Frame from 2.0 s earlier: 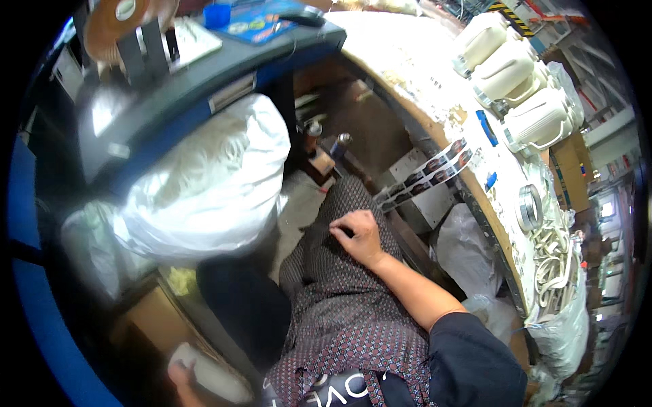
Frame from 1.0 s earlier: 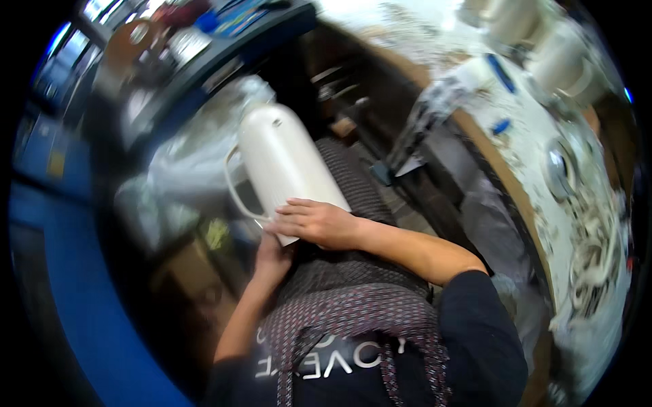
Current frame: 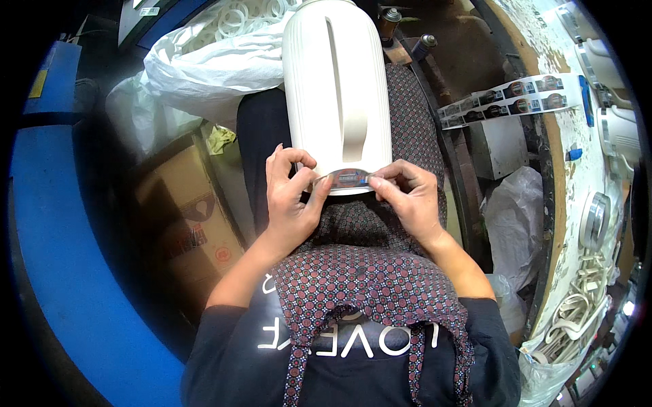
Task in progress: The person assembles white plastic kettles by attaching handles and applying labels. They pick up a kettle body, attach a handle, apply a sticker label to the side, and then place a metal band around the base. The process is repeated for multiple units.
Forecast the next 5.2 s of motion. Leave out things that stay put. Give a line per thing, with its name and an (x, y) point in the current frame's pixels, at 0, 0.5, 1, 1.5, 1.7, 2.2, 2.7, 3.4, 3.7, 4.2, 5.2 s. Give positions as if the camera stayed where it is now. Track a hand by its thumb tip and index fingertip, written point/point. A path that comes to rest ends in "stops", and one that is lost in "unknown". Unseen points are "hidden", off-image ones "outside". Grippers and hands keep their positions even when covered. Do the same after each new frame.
white plastic kettle body: (337, 94) (336, 98) (337, 85) (367, 193) (368, 211) (387, 242) (294, 128) (315, 135) (312, 129) (404, 201) (421, 44)
printed sticker label: (348, 179) (355, 181) (317, 176) hidden hidden hidden hidden hidden hidden hidden hidden
translucent white sealing ring: hidden hidden hidden hidden hidden hidden hidden outside (424, 125) (395, 165) hidden
left hand: (331, 185)/(317, 185) (333, 183)/(321, 184) (287, 147)/(268, 115) (254, 26)/outside (281, 73)/(308, 0) (282, 153)/(328, 8) (328, 135)/(278, 62) (315, 176)/(307, 163) (351, 180)/(326, 102) (415, 221)/(381, 88) outside
right hand: (373, 181)/(375, 183) (375, 180)/(381, 182) (325, 141)/(364, 79) (314, 59)/outside (248, 148)/(283, 88) (272, 188)/(334, 146) unknown

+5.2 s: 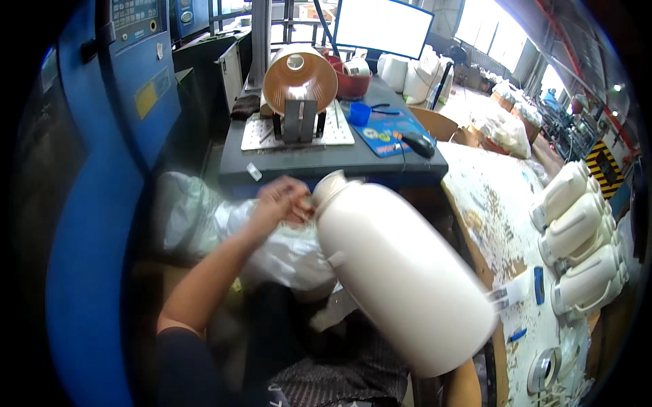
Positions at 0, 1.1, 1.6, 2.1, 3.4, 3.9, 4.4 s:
white plastic kettle body: (405, 275) (288, 100) (302, 90) stops
white plastic kettle body: (300, 81) (149, 218) (289, 277) (317, 328) (321, 325) (310, 322) (307, 331)
left hand: (302, 191)/(307, 191) (207, 264)/(202, 246) (234, 272)/(251, 258) (238, 228)/(257, 209) (263, 225)/(277, 219) (230, 246)/(246, 240) (229, 262)/(241, 258)
right hand: (449, 291)/(440, 284) (321, 99)/(339, 73) (371, 321)/(374, 294) (425, 398)/(425, 389) outside outside outside

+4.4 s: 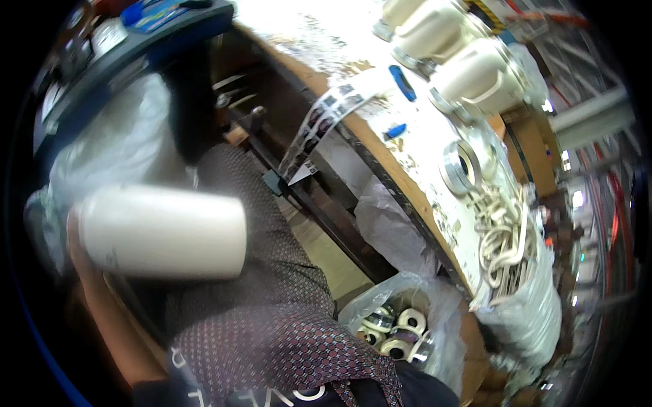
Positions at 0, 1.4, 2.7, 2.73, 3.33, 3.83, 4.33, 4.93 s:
white plastic kettle body: (161, 232) (123, 215) (142, 213) (145, 210) (124, 204) (119, 194) (181, 205) (156, 213)
kettle base with metal band: hidden (159, 168) (190, 171) (201, 174) (256, 175) (207, 223) hidden hidden
left hand: (73, 218)/(82, 207) (73, 247)/(81, 227) (77, 252)/(87, 230) (78, 252)/(89, 230) (42, 285)/(30, 236) (46, 146)/(54, 128) (151, 195)/(128, 182) (151, 223)/(124, 225)
right hand: (349, 340)/(358, 338) (195, 249)/(203, 164) (245, 228)/(247, 159) (230, 247)/(238, 179) (224, 135)/(212, 149) (456, 198)/(455, 193) (498, 231)/(496, 227) (282, 266)/(283, 267)

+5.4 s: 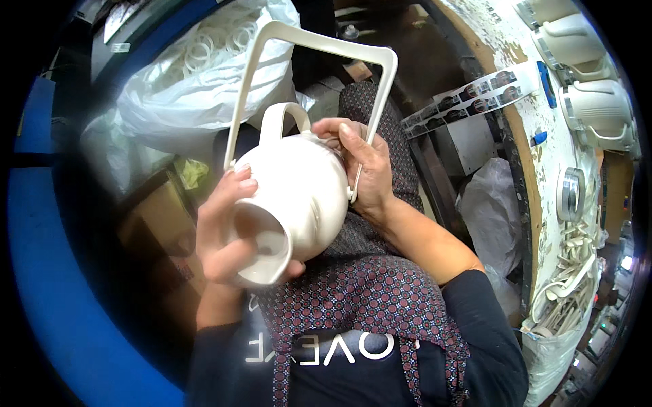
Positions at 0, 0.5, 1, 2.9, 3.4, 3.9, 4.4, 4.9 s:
white plastic kettle body: (285, 201) (341, 184) (345, 191) (590, 137) (608, 139) stops
white U-shaped carry handle: (328, 45) (288, 56) (275, 70) hidden hidden hidden hidden hidden
left hand: (314, 270)/(255, 240) (254, 148)/(258, 127) (280, 137)/(280, 116) (535, 217)/(537, 199) (509, 233)/(511, 214) outside outside (187, 285)/(206, 231)
right hand: (339, 125)/(320, 125) (356, 106)/(353, 100) (362, 233)/(348, 180) (581, 106)/(583, 104) (507, 88)/(508, 78) (512, 78)/(516, 72) (515, 78)/(514, 74) (513, 92)/(519, 87)

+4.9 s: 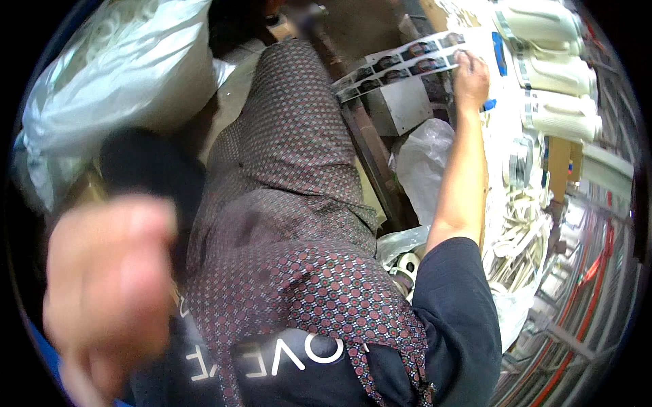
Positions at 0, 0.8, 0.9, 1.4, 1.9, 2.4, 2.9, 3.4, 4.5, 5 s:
white plastic kettle body: hidden hidden hidden hidden hidden hidden hidden hidden (84, 312) (126, 251)
printed sticker label: hidden (259, 121) (255, 117) (280, 61) (286, 58) (281, 67) (275, 76) (270, 84) (279, 76) (250, 89)
left hand: (128, 357)/(119, 290) (252, 131)/(245, 130) (247, 124)/(238, 127) (257, 128)/(254, 133) (272, 138)/(256, 122) (253, 140)/(246, 136) (274, 157)/(269, 153) (283, 143)/(267, 143) (105, 166)/(96, 162) (113, 229)/(100, 228)
right hand: (458, 57)/(466, 53) (271, 112)/(272, 105) (269, 108)/(271, 102) (304, 68)/(302, 64) (309, 65)/(307, 63) (284, 94)/(285, 91) unknown

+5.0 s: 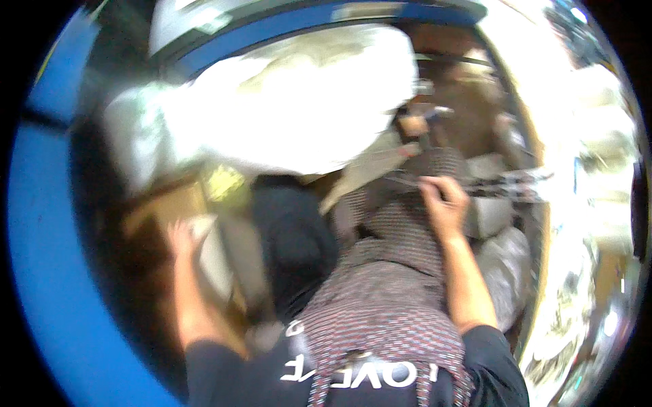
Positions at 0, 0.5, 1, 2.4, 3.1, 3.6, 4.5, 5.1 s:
white plastic kettle body: (212, 259) (187, 251) (533, 268) (427, 193) (467, 282) (520, 350) (390, 233) (382, 228)
printed sticker label: (403, 180) (408, 116) (462, 209) (404, 256) hidden hidden hidden hidden
left hand: (206, 234)/(190, 225) (172, 248)/(149, 271) (352, 240)/(380, 195) (387, 252)/(376, 256) (285, 141)/(283, 77) (424, 309)/(440, 129) (393, 237)/(384, 217) (379, 241)/(366, 230)
right hand: (425, 186)/(426, 180) (418, 162)/(421, 127) (430, 231)/(496, 228) (420, 255)/(420, 255) (417, 281)/(438, 250) (427, 303)/(441, 272) (457, 43)/(456, 33) (405, 123)/(416, 116)

